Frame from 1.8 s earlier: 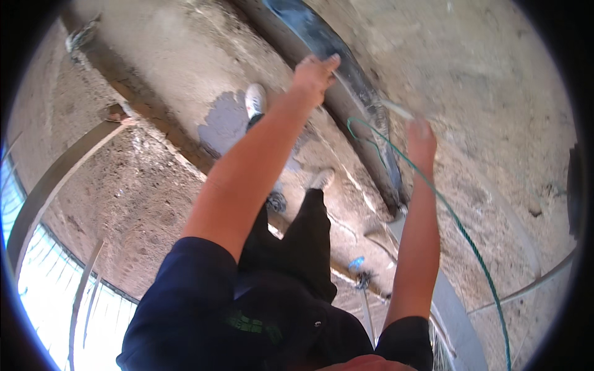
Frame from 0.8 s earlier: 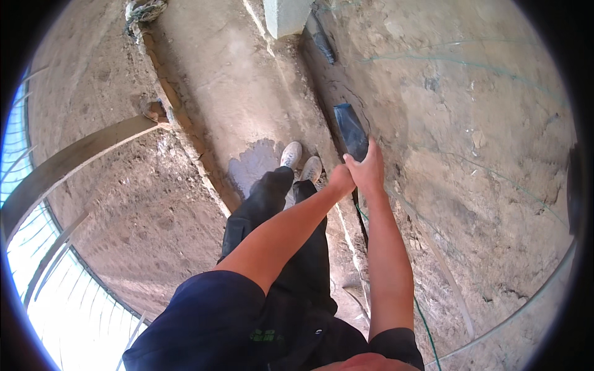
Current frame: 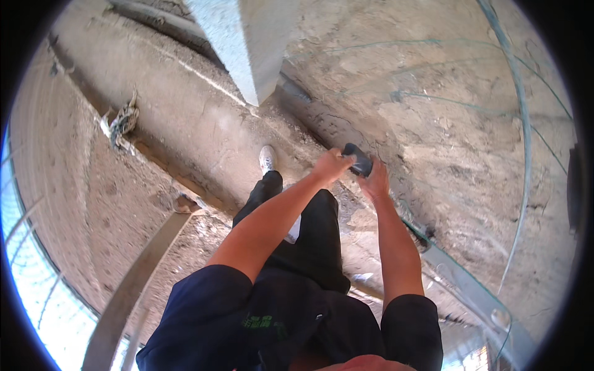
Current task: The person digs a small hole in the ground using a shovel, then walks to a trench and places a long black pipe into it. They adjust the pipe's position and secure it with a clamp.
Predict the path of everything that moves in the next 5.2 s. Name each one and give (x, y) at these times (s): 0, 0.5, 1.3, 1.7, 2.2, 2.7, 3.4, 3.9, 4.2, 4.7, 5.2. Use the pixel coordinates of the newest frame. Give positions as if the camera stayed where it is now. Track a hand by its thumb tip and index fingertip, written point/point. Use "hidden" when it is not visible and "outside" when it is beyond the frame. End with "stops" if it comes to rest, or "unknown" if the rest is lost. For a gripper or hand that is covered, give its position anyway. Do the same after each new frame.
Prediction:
long black flexible hose: (362, 164) (386, 188) (363, 162) (362, 146) (361, 149) (362, 147) (356, 144) (352, 150) stops
left hand: (355, 159)/(345, 159) (331, 142)/(329, 144) (297, 97)/(294, 98) (318, 104)/(317, 98) (324, 110)/(317, 110) (315, 94)/(310, 96) (303, 88)/(300, 88) (297, 93)/(298, 86) (299, 97)/(304, 92) (299, 97)/(307, 88) (300, 97)/(307, 88)
right hand: (361, 174)/(374, 154) (351, 163)/(359, 144) (330, 134)/(338, 128) (338, 126)/(345, 122) (336, 124)/(341, 121) (339, 126)/(344, 119) (327, 122)/(335, 115) (331, 129)/(337, 122) (340, 130)/(341, 126) (335, 135)/(340, 127) (332, 131)/(340, 123)

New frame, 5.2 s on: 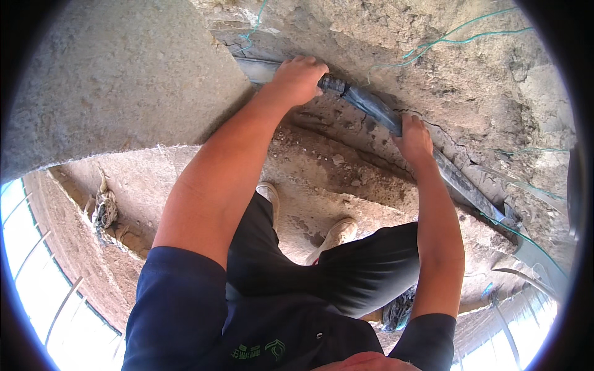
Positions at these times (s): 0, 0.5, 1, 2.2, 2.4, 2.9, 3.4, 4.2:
long black flexible hose: (443, 165) (442, 164) (442, 163) (429, 156) (430, 155) (431, 156) (430, 159) (438, 160)
left hand: (320, 92)/(325, 71) (320, 92)/(325, 73) (320, 92)/(325, 74) (320, 96)/(326, 75) (321, 97)/(327, 76) (319, 98)/(326, 79) (315, 101)/(323, 87) (315, 101)/(322, 89)
right hand: (395, 136)/(404, 118) (392, 134)/(403, 117) (388, 133)/(399, 115) (374, 128)/(396, 112) (376, 124)/(399, 109) (366, 126)/(378, 103) (349, 124)/(360, 101) (364, 110)/(368, 107)

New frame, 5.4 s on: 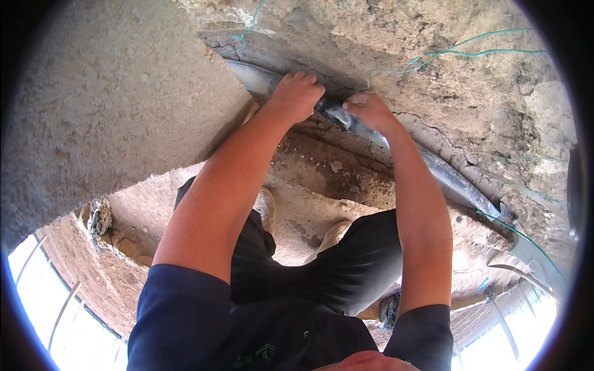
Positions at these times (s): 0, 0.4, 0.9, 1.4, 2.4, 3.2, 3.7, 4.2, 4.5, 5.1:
long black flexible hose: (432, 164) (433, 165) (431, 162) (429, 162) (423, 162) (422, 151) (417, 151) (414, 149) (413, 152) (409, 152)
grey hose with black connector: (263, 83) (261, 81) (262, 80) (262, 80) (259, 81) (250, 76) (245, 74) (241, 72) stops
left hand: (308, 109)/(318, 92) (309, 105)/(318, 91) (309, 112)/(320, 90) (333, 108)/(327, 94) (318, 119)/(323, 99) (328, 108)/(328, 86) (327, 107)/(330, 86) (328, 102)/(329, 88) (327, 103)/(329, 88) (302, 105)/(312, 87)
right hand: (344, 107)/(350, 106) (348, 111)/(354, 108) (344, 106)/(347, 104) (342, 106)/(346, 104) (355, 118)/(359, 113) (328, 110)/(326, 106) (327, 109)/(321, 107) (326, 107)/(322, 106) (323, 109)/(319, 107) (321, 112)/(317, 110)

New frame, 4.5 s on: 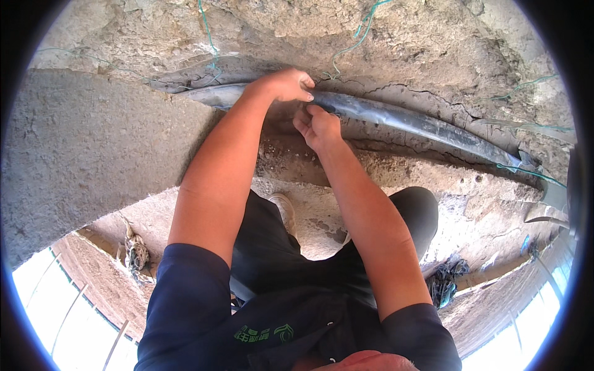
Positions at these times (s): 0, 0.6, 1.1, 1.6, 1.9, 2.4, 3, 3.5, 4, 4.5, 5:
long black flexible hose: (408, 122) (405, 122) (404, 123) (400, 123) (404, 126) (402, 125) (404, 125) (401, 126) (405, 130) (407, 133) (411, 134)
grey hose with black connector: (226, 95) (224, 96) (224, 96) (227, 97) (236, 98) (239, 97) (241, 97) (240, 97) stops
left hand: (311, 99)/(310, 84) (290, 108)/(295, 89) (289, 110)/(296, 90) (296, 106)/(302, 92) (294, 105)/(301, 100) (294, 106)/(298, 104) (298, 103)/(296, 102) (299, 108)/(299, 96) (292, 114)/(295, 89) stops
right hand: (310, 105)/(306, 105) (308, 109)/(305, 108) (304, 110)/(301, 109) (305, 108)/(302, 109) (306, 109)/(305, 109) (307, 107)/(305, 107) (317, 110)/(317, 91) (312, 110)/(316, 95) stops

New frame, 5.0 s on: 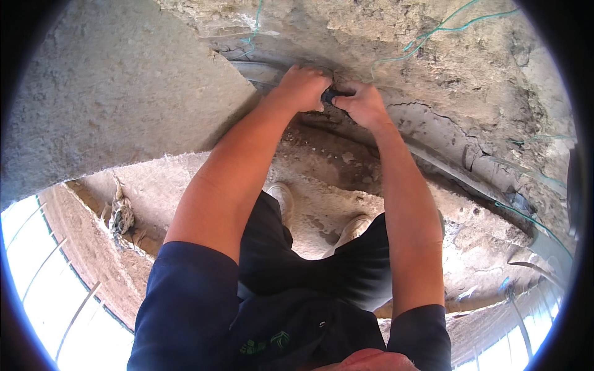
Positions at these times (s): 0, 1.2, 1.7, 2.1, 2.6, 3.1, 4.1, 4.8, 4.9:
right hand: (336, 101)/(340, 92) (334, 98)/(337, 90) (337, 96)/(335, 87) (338, 98)/(335, 91) (338, 98)/(335, 90) (333, 96)/(338, 90) (332, 93)/(337, 88) (333, 98)/(341, 80) (334, 100)/(343, 79)

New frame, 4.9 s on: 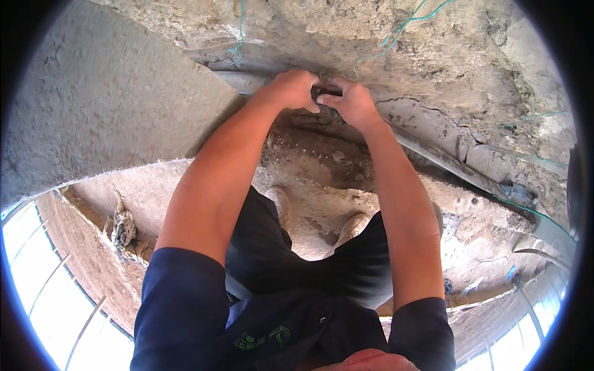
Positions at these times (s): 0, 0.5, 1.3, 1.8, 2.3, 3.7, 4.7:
right hand: (321, 102)/(328, 80) (331, 109)/(336, 96) (328, 109)/(323, 89) (327, 109)/(322, 92) (330, 109)/(320, 97) (328, 106)/(327, 89) (325, 108)/(328, 91)

